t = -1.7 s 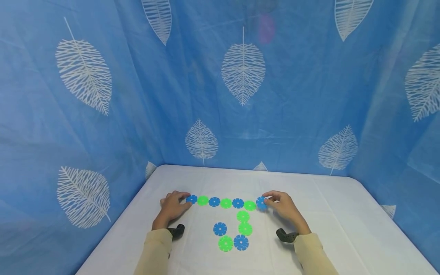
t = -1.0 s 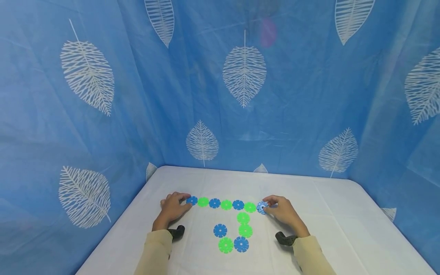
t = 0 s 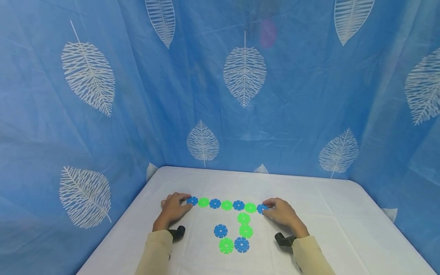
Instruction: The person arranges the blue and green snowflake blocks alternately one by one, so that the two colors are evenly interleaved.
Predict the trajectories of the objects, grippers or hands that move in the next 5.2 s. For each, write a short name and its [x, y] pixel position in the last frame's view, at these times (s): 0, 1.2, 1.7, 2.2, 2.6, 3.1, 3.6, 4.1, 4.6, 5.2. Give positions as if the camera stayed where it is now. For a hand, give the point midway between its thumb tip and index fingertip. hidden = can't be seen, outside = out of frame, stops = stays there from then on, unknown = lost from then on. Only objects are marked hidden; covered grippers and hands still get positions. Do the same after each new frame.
right hand: [265, 209] [259, 202] [252, 208] [249, 215] [246, 219] [244, 219] [244, 220] [244, 219] [243, 219] [245, 211]

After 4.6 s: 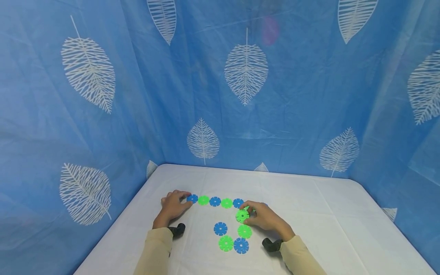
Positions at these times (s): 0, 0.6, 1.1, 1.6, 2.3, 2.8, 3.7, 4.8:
green snowflake block: [242, 216] [243, 209] [253, 194] [264, 189] [272, 194] [275, 199] [275, 205] [275, 207]
right hand: [243, 217] [245, 210] [255, 195] [266, 190] [274, 195] [278, 200] [278, 207] [277, 209]

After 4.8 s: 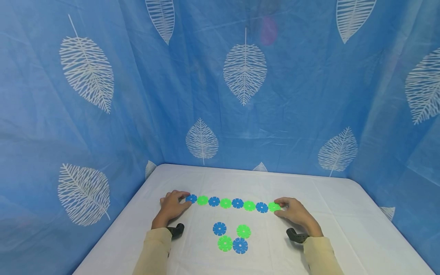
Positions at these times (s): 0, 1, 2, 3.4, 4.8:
right hand: [277, 209] [273, 195] [258, 204] [241, 239] [240, 248]

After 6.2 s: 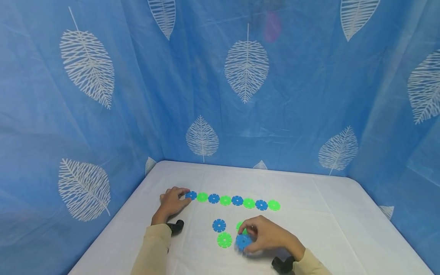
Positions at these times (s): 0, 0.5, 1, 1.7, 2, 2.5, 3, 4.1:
blue snowflake block: [243, 242] [253, 225] [271, 206] [286, 197] [288, 197] [290, 203] [288, 206] [288, 207]
right hand: [243, 245] [253, 228] [271, 209] [286, 198] [289, 198] [290, 203] [289, 206] [288, 209]

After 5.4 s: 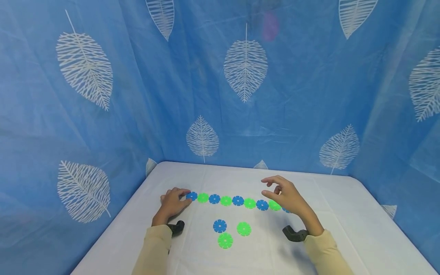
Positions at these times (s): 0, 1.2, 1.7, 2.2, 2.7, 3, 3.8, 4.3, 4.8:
green snowflake block: [244, 228] [244, 228] [244, 228] [243, 228] [243, 229] [243, 229] [244, 229] [244, 227] [255, 210]
right hand: [264, 189] [242, 219] [243, 229] [244, 232] [244, 232] [244, 233] [244, 234] [245, 230] [255, 214]

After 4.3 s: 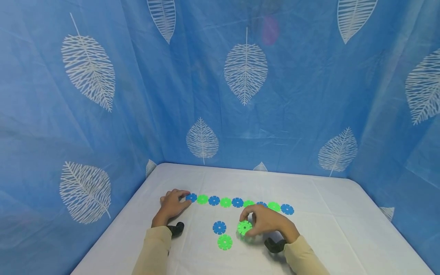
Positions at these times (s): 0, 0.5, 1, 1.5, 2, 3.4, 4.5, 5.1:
green snowflake block: [245, 228] [256, 211] [270, 198] [288, 191] [296, 200] [300, 209] stops
right hand: [245, 231] [255, 215] [269, 200] [288, 192] [295, 199] [301, 210] [300, 209] [300, 196]

